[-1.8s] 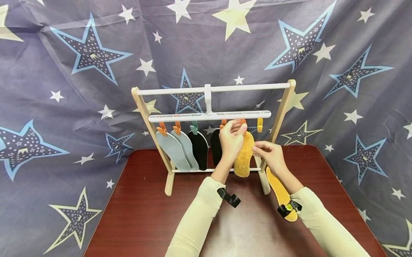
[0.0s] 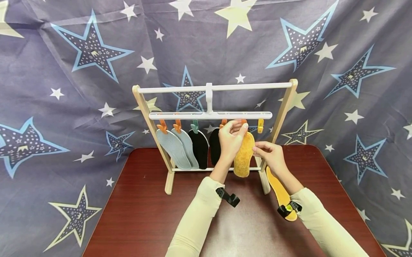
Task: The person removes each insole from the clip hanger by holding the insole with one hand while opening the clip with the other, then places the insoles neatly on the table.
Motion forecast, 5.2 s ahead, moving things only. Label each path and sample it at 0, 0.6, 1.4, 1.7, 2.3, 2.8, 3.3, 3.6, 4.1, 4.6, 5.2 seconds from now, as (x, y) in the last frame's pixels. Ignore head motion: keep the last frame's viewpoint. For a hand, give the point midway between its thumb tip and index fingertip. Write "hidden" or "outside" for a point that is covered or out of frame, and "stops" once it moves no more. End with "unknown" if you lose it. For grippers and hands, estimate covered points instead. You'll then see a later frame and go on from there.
yellow insole: (244, 153) (244, 154) (245, 155) (245, 155) (246, 156) (249, 156) (254, 156) (256, 157) (261, 157) (266, 160) (276, 166)
right hand: (247, 146) (248, 146) (249, 146) (249, 146) (250, 148) (253, 148) (259, 149) (261, 150) (265, 150) (270, 152) (279, 157)

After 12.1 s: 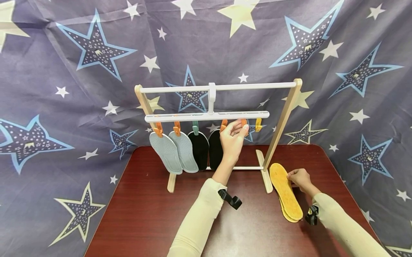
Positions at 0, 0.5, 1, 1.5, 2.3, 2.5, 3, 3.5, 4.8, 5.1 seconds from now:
white clip hanger: (209, 116) (208, 116) (208, 116) (209, 116) (209, 117) (211, 116) (213, 116) (214, 116) (218, 114) (221, 114)

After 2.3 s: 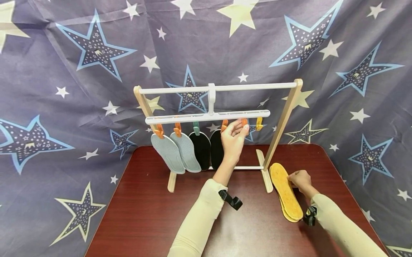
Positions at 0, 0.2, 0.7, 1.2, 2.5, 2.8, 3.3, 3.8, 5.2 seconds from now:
black insole: (217, 148) (217, 148) (217, 148) (217, 148) (217, 148) (217, 148) (217, 148) (217, 148) (231, 150)
white clip hanger: (209, 116) (211, 116) (213, 115) (214, 116) (218, 114) stops
left hand: (240, 123) (241, 122) (243, 122) (243, 122) (243, 123) (241, 124) (230, 124) (217, 122) (223, 122)
right hand: (283, 179) (283, 179) (283, 179) (283, 179) (283, 176) (281, 173) (274, 167) (266, 156) (237, 144)

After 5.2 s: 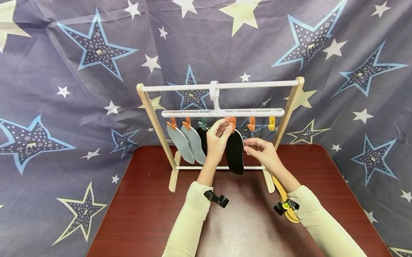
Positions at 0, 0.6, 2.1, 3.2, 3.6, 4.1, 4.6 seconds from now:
black insole: (235, 151) (235, 155) (235, 158) (234, 158) stops
white clip hanger: (221, 113) (218, 115) (217, 118) (216, 118) (215, 118) stops

